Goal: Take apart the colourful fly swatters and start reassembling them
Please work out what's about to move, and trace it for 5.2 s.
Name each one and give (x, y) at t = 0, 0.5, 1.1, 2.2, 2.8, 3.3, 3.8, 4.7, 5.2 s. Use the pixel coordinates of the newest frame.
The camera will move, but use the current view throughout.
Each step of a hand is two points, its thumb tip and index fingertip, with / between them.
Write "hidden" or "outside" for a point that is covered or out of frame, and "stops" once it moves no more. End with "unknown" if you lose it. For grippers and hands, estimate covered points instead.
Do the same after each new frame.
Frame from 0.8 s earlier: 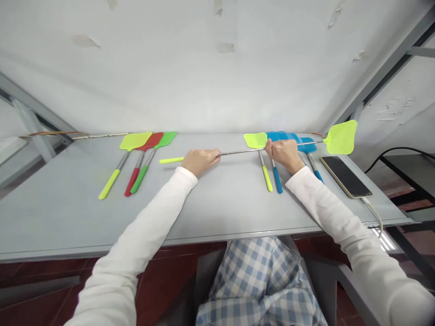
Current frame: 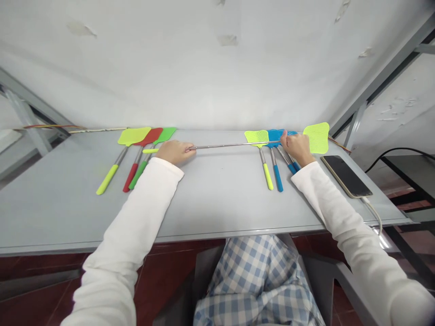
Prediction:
neon yellow fly swatter: (237, 144) (238, 148) (242, 159) (236, 160) (245, 153) (233, 135) (241, 156) (257, 161) (259, 163)
green fly swatter: (149, 156) (149, 156) (149, 156) (149, 156) (149, 156) (149, 156) (149, 156) (159, 155) (235, 154)
left hand: (192, 152)/(188, 157) (206, 153)/(204, 152) (234, 161)/(229, 161) (230, 163)/(228, 161) (226, 161)/(224, 159) (215, 152)/(210, 157) (242, 171)/(239, 164) (161, 162)/(157, 161) (217, 157)/(219, 154)
right hand: (283, 133)/(287, 145) (274, 138)/(278, 150) (246, 150)/(254, 162) (259, 138)/(261, 141) (275, 130)/(276, 135) (288, 130)/(285, 128) (273, 142)/(269, 142) (252, 163)/(253, 162) (250, 158)/(242, 149)

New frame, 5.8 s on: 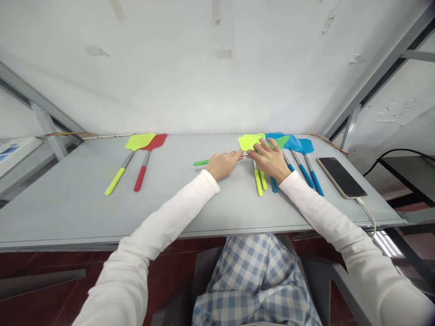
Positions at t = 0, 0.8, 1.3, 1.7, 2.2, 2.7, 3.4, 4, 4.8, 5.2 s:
green fly swatter: (245, 155) (262, 156) (253, 149) (250, 149) (244, 147) (238, 152) (231, 157) (225, 157) (233, 163) (233, 157)
left hand: (241, 158)/(238, 157) (242, 163)/(238, 159) (210, 156)/(200, 160) (201, 157)/(192, 161) (190, 151)/(183, 156) (199, 156)/(194, 155) (223, 160)/(219, 159) (222, 159)/(217, 158) (233, 166)/(230, 162) (226, 161)/(221, 161)
right hand: (250, 156)/(248, 155) (246, 153)/(254, 159) (278, 138)/(284, 151) (281, 139)/(288, 152) (283, 135)/(287, 147) (271, 141)/(279, 152) (244, 150)/(247, 148) (253, 141)/(252, 144) (241, 161)/(240, 161) (247, 155)/(246, 155)

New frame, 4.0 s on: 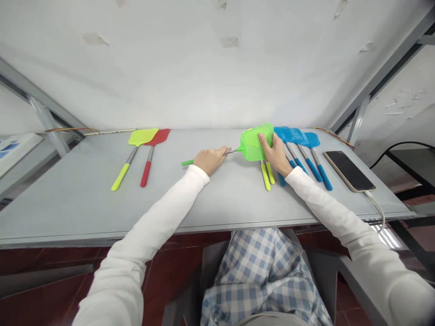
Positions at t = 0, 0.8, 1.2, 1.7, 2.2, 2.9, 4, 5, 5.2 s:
green fly swatter: (232, 151) (241, 157) (241, 151) (244, 148) (258, 154) (245, 142) (249, 143) (234, 135) (235, 135)
left hand: (228, 154)/(222, 153) (239, 161)/(236, 157) (232, 156)/(226, 156) (229, 150)/(222, 151) (246, 162)/(239, 161) (192, 147)/(190, 150) (208, 141)/(202, 149) (195, 146)/(191, 149) (196, 147)/(193, 148)
right hand: (261, 135)/(259, 138) (247, 156)/(246, 155) (253, 150)/(252, 150) (249, 150)/(256, 150) (250, 147)/(261, 158) (288, 133)/(294, 146) (279, 133)/(282, 145) (296, 118)/(307, 110) (299, 116)/(296, 125)

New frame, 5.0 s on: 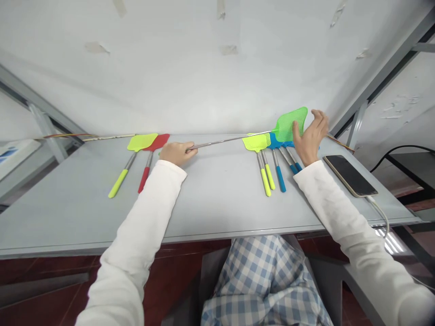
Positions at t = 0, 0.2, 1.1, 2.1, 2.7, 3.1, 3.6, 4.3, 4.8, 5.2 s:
green fly swatter: (233, 139) (235, 140) (234, 149) (209, 149) (245, 161) (254, 162) stops
red fly swatter: (150, 160) (150, 160) (150, 160) (150, 160) (150, 160) (150, 160) (162, 160) (243, 152) (246, 153) (243, 149)
left hand: (194, 151)/(190, 154) (195, 152)/(192, 153) (204, 157)/(203, 154) (208, 154)/(207, 156) (247, 160)/(242, 157) (229, 156)/(229, 152) (166, 168)/(164, 163) (235, 157)/(237, 152) (243, 158)/(239, 157) (232, 154)/(230, 155)
right hand: (295, 123)/(305, 115) (298, 121)/(295, 129) (277, 133)/(280, 132) (257, 155)/(257, 150) (256, 156)/(255, 147) (255, 155)/(252, 147) (251, 162)/(248, 158) (252, 154)/(251, 153) (251, 156)/(250, 152) (258, 150)/(257, 147)

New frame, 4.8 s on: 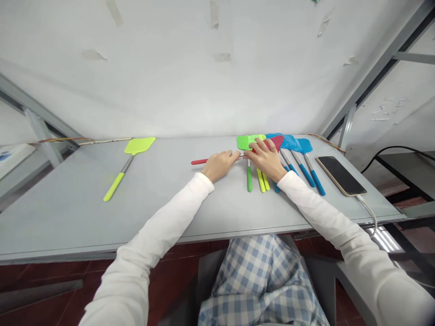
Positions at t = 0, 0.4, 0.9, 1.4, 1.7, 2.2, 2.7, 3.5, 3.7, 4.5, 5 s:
red fly swatter: (241, 155) (238, 151) (253, 155) (256, 158) (246, 147) (240, 149) (228, 144) (218, 151) (225, 152) (242, 157) (227, 151)
left hand: (238, 160)/(235, 159) (227, 156)/(226, 157) (231, 157)/(229, 156) (236, 162)/(230, 164) (196, 153)/(192, 157) (186, 154)/(179, 160) (167, 152)/(162, 157) (165, 151)/(162, 155) (179, 148)/(176, 152) (226, 154)/(220, 161) (212, 148)/(207, 154)
right hand: (246, 158)/(245, 154) (253, 152)/(252, 149) (241, 158)/(245, 157) (245, 152)/(256, 161) (279, 138)/(285, 150) (280, 140)/(286, 151) (290, 129)/(286, 127) (270, 141)/(275, 149) (268, 142)/(274, 151) (250, 147)/(260, 159) (259, 139)/(258, 133)

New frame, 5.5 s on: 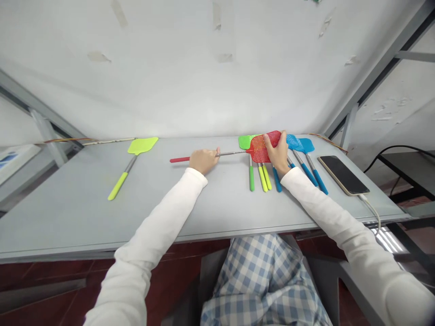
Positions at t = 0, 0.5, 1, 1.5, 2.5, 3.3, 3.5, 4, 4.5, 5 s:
red fly swatter: (230, 153) (233, 157) (235, 155) (235, 162) (232, 161) (248, 162) stops
neon yellow fly swatter: (130, 165) (130, 165) (130, 165) (130, 165) (130, 165) (130, 165) (130, 165) (142, 157) (152, 149) (239, 156)
left hand: (219, 150)/(212, 158) (229, 153)/(222, 161) (214, 162)/(208, 164) (218, 170)/(210, 171) (233, 167)/(229, 164) (260, 170)/(252, 168) (261, 171)/(255, 168) unknown
right hand: (265, 135)/(272, 134) (256, 140)/(265, 135) (267, 134)/(273, 136) (260, 140)/(269, 140) (256, 153)/(256, 153) (253, 156)/(254, 157) (253, 156)/(255, 155) (248, 162)/(243, 161) (249, 160)/(243, 153) (247, 158)/(240, 151)

